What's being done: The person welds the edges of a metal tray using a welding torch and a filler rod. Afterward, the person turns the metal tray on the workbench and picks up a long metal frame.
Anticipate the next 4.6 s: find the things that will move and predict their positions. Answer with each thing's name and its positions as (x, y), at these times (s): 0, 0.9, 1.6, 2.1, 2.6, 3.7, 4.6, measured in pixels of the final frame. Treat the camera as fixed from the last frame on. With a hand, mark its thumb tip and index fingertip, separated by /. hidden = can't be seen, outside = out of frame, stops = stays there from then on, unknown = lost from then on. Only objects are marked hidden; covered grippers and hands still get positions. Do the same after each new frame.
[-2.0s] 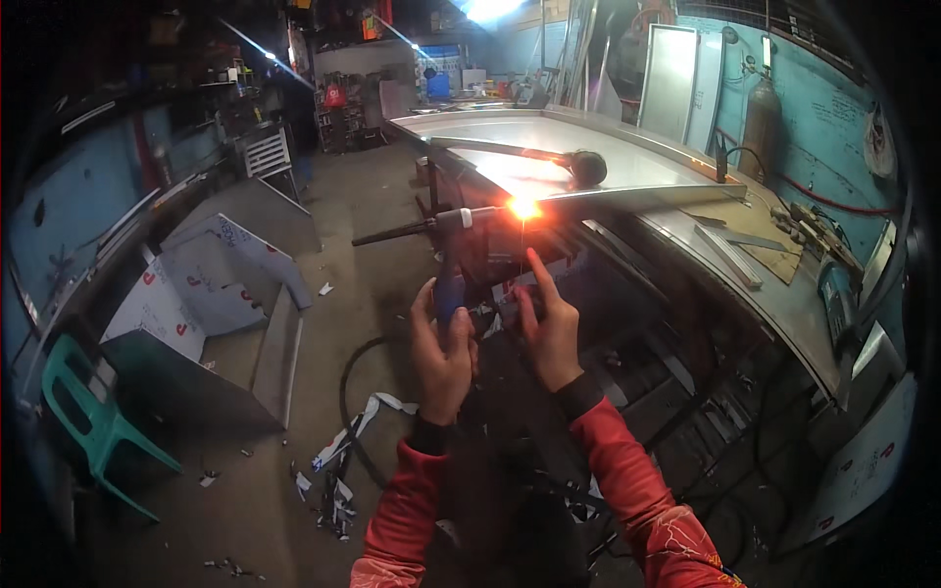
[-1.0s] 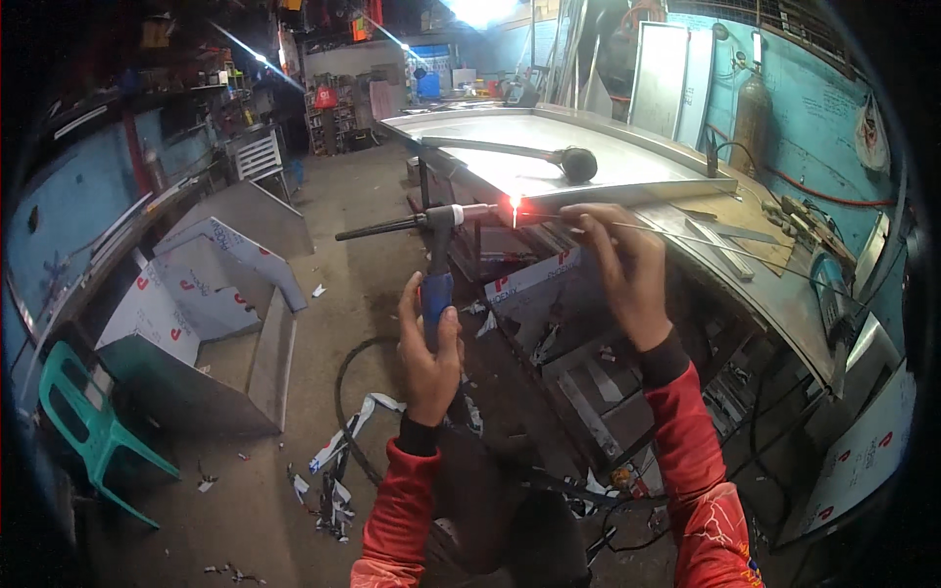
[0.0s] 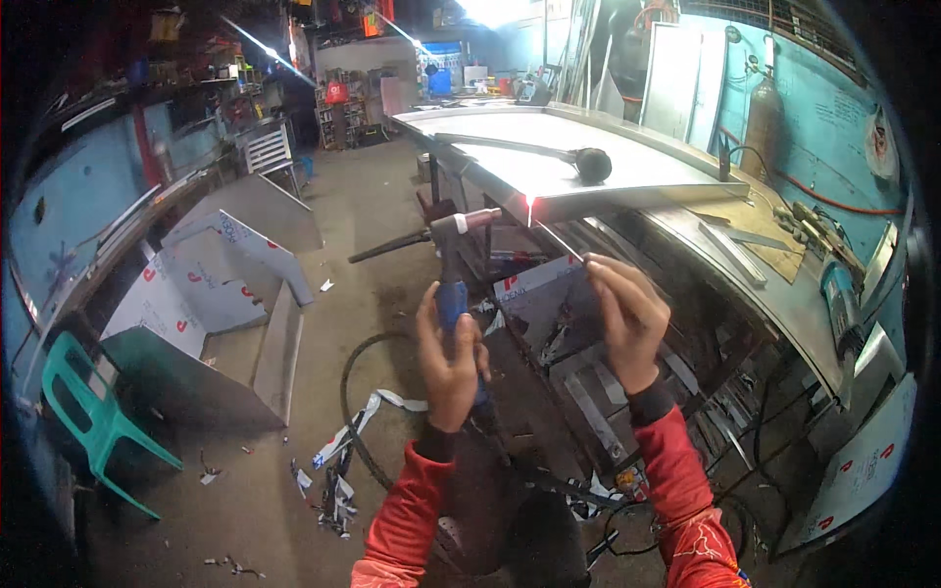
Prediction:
thin metal filler rod: (581, 259) (523, 283) (547, 335) (533, 299) hidden (538, 328) hidden
right hand: (596, 280)/(593, 261) (519, 306)/(515, 285) (546, 303)/(526, 299) (534, 302)/(517, 299) (536, 305)/(518, 299) (536, 289)/(522, 276) (535, 290)/(522, 277)

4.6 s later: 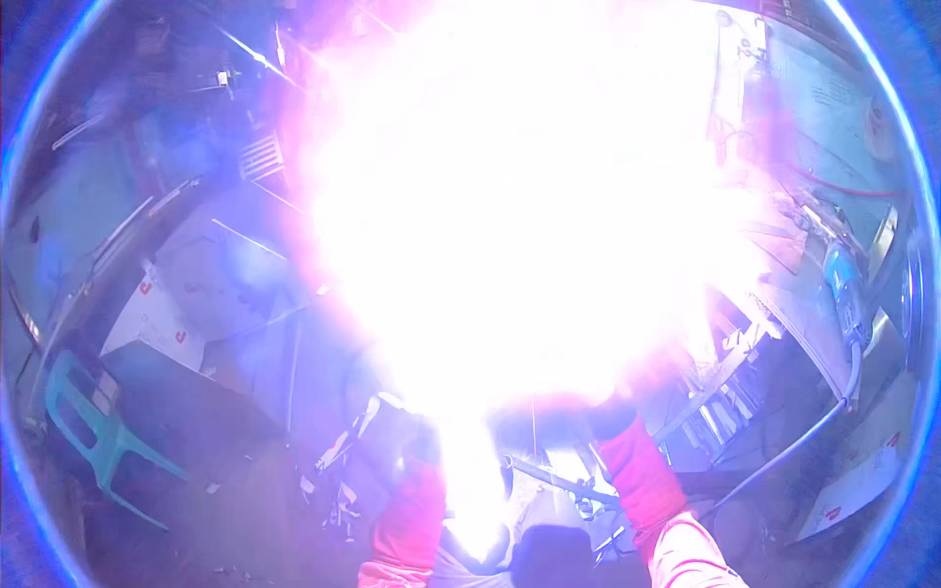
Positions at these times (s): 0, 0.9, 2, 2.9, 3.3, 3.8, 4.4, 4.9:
TIG welding torch with blue handle: hidden (451, 284) (413, 256) (414, 258) (414, 259) (414, 262) (413, 267) (427, 273)
thin metal filler rod: hidden (528, 271) (554, 264) (539, 272) (533, 276) (530, 276) (523, 276) (526, 283)
left hand: (469, 317)/(440, 281) (460, 314)/(437, 282) (416, 300)/(389, 251) (415, 295)/(387, 250) (418, 300)/(388, 254) (419, 302)/(386, 259) (423, 304)/(389, 265) (435, 307)/(408, 273)
right hand: (523, 292)/(509, 279) (535, 284)/(523, 278) (570, 293)/(566, 268) (550, 309)/(545, 279) (543, 316)/(539, 282) (539, 316)/(536, 280) (527, 316)/(526, 280) (535, 321)/(536, 284)

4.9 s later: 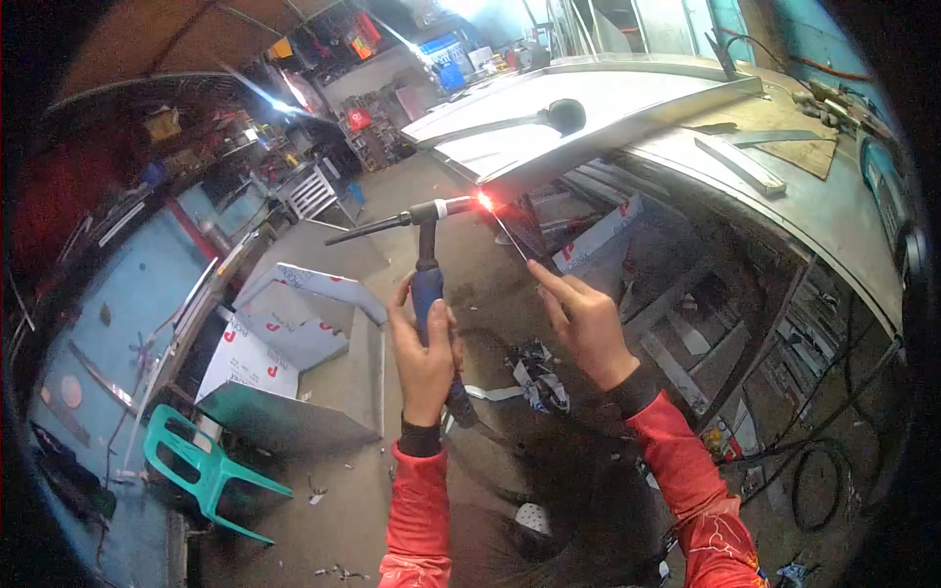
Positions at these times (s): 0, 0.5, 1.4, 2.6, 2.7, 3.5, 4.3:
left hand: (438, 302)/(414, 277) (445, 311)/(416, 285) (452, 314)/(418, 287) (449, 315)/(417, 292) stops

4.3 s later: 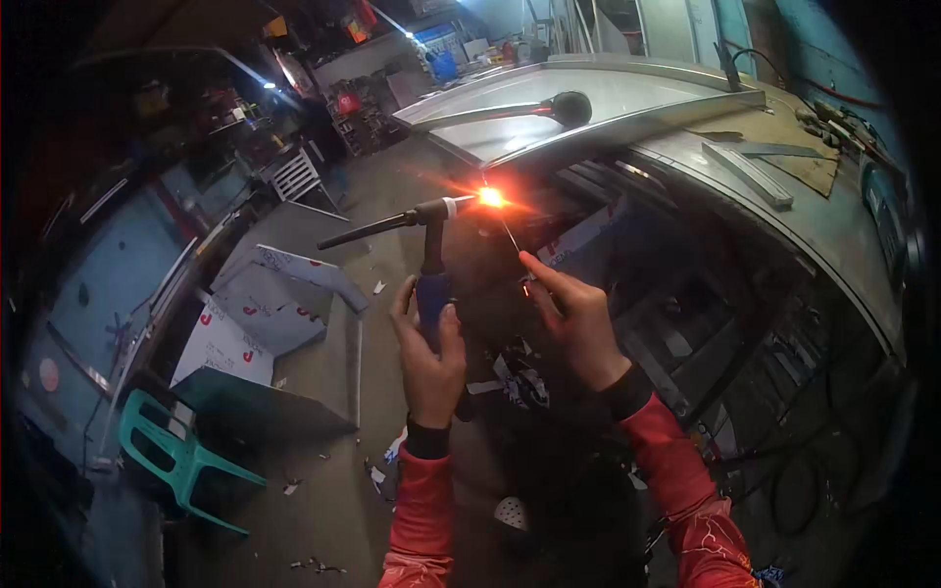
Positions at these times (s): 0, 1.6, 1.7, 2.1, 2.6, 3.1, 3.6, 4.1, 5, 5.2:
TIG welding torch with blue handle: (434, 276) (438, 251) (438, 251) (435, 250) (432, 249) (432, 249) (439, 252) stops
thin metal filler rod: (519, 251) (519, 244) (518, 243) (520, 254) (521, 267) (538, 326) (514, 244) (511, 229) stops
left hand: (447, 311)/(414, 284) (445, 276)/(432, 255) (445, 275)/(432, 254) (444, 275)/(431, 253) (438, 276)/(426, 255) (441, 277)/(429, 250) (447, 279)/(432, 255) (451, 281)/(436, 258) stops
right hand: (533, 289)/(527, 253) (525, 281)/(520, 234) (526, 279)/(521, 232) (524, 279)/(517, 234) (523, 276)/(517, 233) (526, 272)/(516, 237) (528, 272)/(514, 230) stops

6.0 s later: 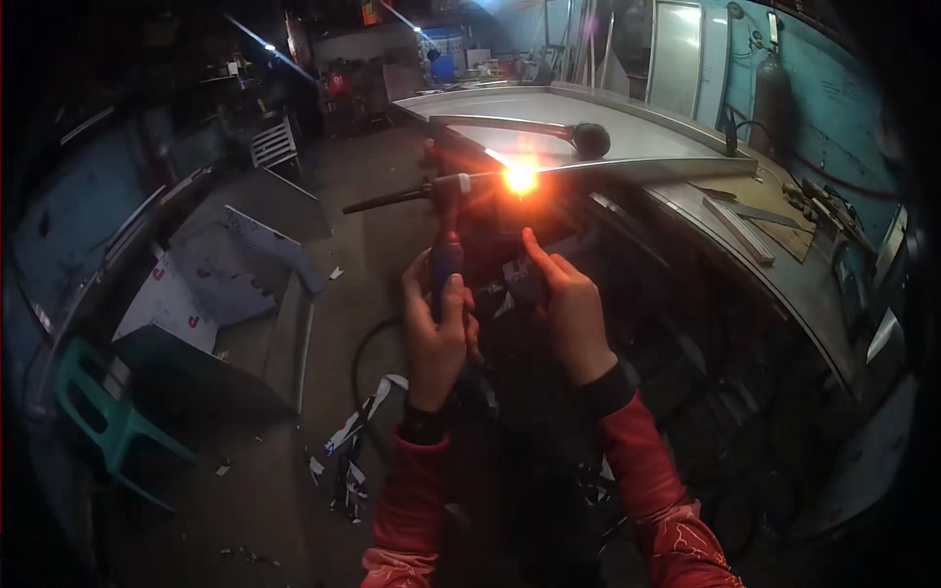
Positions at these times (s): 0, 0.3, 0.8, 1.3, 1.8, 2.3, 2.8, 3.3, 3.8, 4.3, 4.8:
thin metal filler rod: (526, 232) (527, 237) (531, 283) (534, 281) (532, 279) (530, 276) (528, 273) (534, 368) (538, 308) stops
left hand: (458, 278)/(442, 254) (450, 278)/(436, 256) (456, 278)/(440, 250) (458, 276)/(442, 249) (468, 284)/(453, 256) (468, 282)/(451, 257) (468, 281)/(449, 254) (466, 295)/(447, 264) (471, 285)/(452, 260) stops
right hand: (544, 285)/(530, 226) (535, 293)/(532, 232) (531, 289)/(532, 243) (536, 292)/(535, 247) (534, 288)/(532, 243) (529, 292)/(533, 238) (525, 300)/(527, 242) (547, 284)/(564, 243) (533, 297)/(532, 241) (535, 289)/(533, 237) (533, 287)/(530, 236)

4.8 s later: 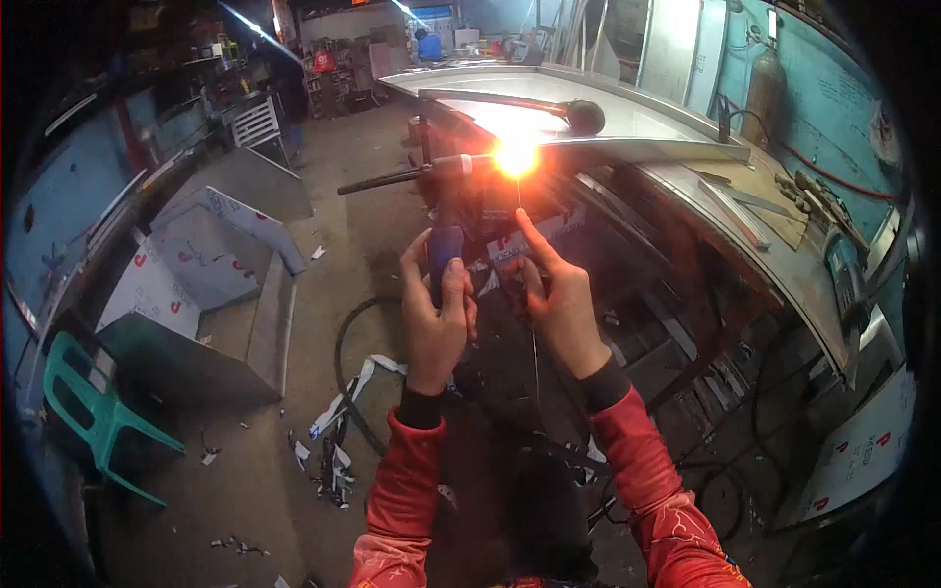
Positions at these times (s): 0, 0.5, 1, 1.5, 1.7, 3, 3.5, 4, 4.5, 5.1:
thin metal filler rod: (528, 287) (527, 289) (526, 292) (523, 284) (523, 282) (511, 297) (520, 298) (520, 295) (521, 293) (527, 290)
left hand: (456, 262)/(436, 236) (448, 282)/(432, 244) (452, 259)/(437, 235) stops

